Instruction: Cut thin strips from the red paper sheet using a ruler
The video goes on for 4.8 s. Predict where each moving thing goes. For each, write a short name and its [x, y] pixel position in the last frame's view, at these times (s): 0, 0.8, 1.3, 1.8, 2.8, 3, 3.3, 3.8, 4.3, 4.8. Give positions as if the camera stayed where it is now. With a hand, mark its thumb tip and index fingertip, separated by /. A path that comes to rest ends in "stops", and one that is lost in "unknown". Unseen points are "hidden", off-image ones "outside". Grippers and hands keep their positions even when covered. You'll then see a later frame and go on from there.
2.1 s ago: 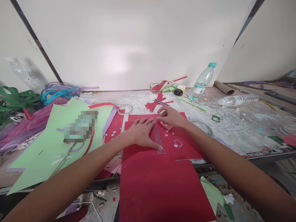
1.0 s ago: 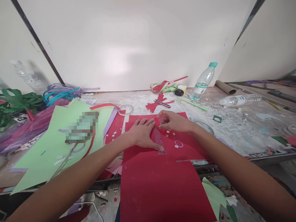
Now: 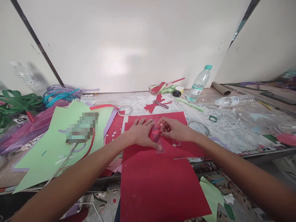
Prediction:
large red paper sheet: [159, 171] [160, 172] [156, 161] [157, 154] [158, 155] stops
clear plastic ruler: [157, 138] [157, 137] [154, 129] [153, 126] [155, 131] [157, 134] [158, 135] stops
thin red paper strip: [156, 131] [163, 141] [156, 128] [154, 123] [153, 126] [153, 125] [153, 123] [154, 125] [153, 130] [154, 130]
left hand: [164, 150]/[157, 122] [163, 149]/[157, 122] [153, 144]/[152, 116] [157, 144]/[152, 122] [162, 141]/[150, 122] [165, 145]/[154, 127] [166, 148]/[155, 123] [166, 149]/[156, 124] [165, 150]/[155, 122] [165, 150]/[157, 122]
right hand: [162, 134]/[160, 128] [166, 146]/[161, 137] [161, 131]/[159, 126] [159, 128]/[158, 122] [159, 127]/[159, 122] [160, 127]/[159, 122] [160, 127]/[159, 122] [161, 128]/[160, 123] [161, 129]/[160, 125] [162, 130]/[161, 126]

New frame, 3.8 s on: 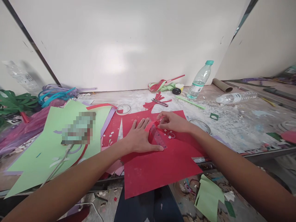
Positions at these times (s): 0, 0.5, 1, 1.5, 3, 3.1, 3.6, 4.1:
thin red paper strip: [152, 125] [152, 129] [153, 129] [150, 120] [176, 143] [175, 146] [177, 137] [164, 140]
left hand: [165, 150]/[155, 123] [163, 151]/[154, 121] [164, 151]/[156, 121] [165, 151]/[155, 121] [164, 151]/[154, 121] [164, 151]/[154, 121] [164, 151]/[158, 125] [166, 146]/[156, 136]
right hand: [159, 127]/[159, 122] [160, 129]/[159, 124] [161, 130]/[160, 126] [161, 133]/[163, 128] [167, 137]/[168, 140] [169, 137]/[169, 140] [167, 136]/[169, 137] [166, 135]/[166, 137]

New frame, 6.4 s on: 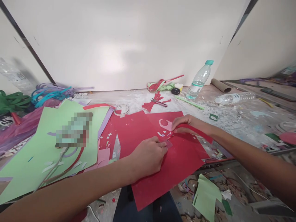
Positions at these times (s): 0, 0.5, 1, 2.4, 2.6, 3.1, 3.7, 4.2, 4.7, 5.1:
large red paper sheet: [160, 158] [160, 159] [158, 157] [158, 157] [158, 157] [156, 152] [160, 175] [158, 172] stops
clear plastic ruler: [166, 146] [158, 150] [147, 158] [147, 158] [147, 158] [144, 156] [147, 135] [148, 135] [151, 136] [152, 136]
thin red paper strip: [192, 129] [161, 98] [156, 100] [152, 102] [152, 103] hidden hidden hidden hidden hidden
small metal snips: [159, 103] [159, 103] [159, 103] [159, 94] [155, 100] [157, 102] stops
left hand: [162, 154]/[164, 155] [163, 156]/[159, 135] [150, 109]/[152, 98] [150, 109]/[150, 107] [147, 107]/[150, 102] [152, 202]/[162, 177] outside/[160, 213] [154, 149]/[148, 120] [155, 147]/[148, 120] unknown
right hand: [175, 132]/[173, 133] [162, 106]/[167, 109] [156, 103]/[160, 104] [160, 97]/[164, 98] [156, 104]/[159, 104] [161, 156]/[159, 150] [154, 138]/[150, 129] [158, 106]/[157, 106] [156, 108]/[156, 108] [153, 119]/[152, 113]

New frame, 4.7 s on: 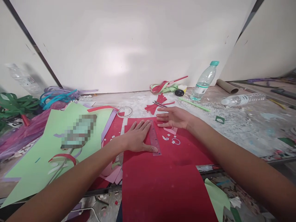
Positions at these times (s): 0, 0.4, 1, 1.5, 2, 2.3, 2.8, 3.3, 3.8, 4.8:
right hand: [160, 110]/[159, 110] [157, 122]/[156, 115] [160, 115]/[161, 110] [160, 111]/[159, 111] [154, 120]/[154, 115] [155, 119]/[155, 114] [155, 118]/[155, 115] [158, 117]/[155, 114] [157, 118]/[156, 115] [154, 118]/[153, 115]

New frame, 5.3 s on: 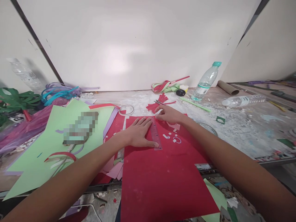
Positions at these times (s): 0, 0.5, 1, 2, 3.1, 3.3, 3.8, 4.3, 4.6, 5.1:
large red paper sheet: [161, 172] [161, 172] [161, 172] [162, 172] [162, 172] [162, 172] [161, 171] [160, 150] stops
clear plastic ruler: [155, 134] [156, 134] [156, 135] [156, 135] [154, 131] [155, 131] [155, 133] [154, 124] [155, 127] [159, 136]
thin red paper strip: hidden [155, 118] [155, 117] [153, 119] [154, 137] [153, 136] [155, 152] [146, 124] stops
right hand: [157, 117]/[155, 114] [159, 119]/[157, 114] [157, 120]/[157, 115] [157, 126]/[156, 117] [162, 141]/[158, 130] [163, 142]/[161, 132] [166, 143]/[162, 135] [160, 128]/[159, 122] stops

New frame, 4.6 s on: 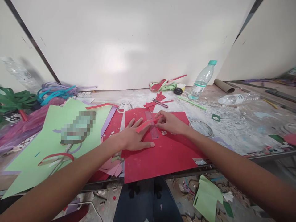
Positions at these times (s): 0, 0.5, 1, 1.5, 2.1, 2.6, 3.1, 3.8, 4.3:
clear plastic ruler: [152, 125] [155, 134] [156, 136] [156, 136] [156, 136] [156, 134] [155, 134] [157, 136] hidden
thin red paper strip: [145, 125] [144, 124] [148, 131] [144, 130] [152, 138] [166, 143] [173, 148] [167, 136] [166, 143]
left hand: [156, 145]/[153, 123] [161, 142]/[155, 125] [160, 145]/[155, 123] [160, 144]/[156, 124] [159, 144]/[155, 124] [161, 144]/[155, 122] [160, 144]/[155, 123] [163, 145]/[155, 135] unknown
right hand: [157, 126]/[157, 120] [157, 127]/[156, 120] [160, 130]/[157, 123] [160, 130]/[157, 124] [160, 132]/[156, 124] [163, 135]/[156, 128] [163, 134]/[157, 127] [163, 131]/[165, 133] [163, 129]/[164, 133]

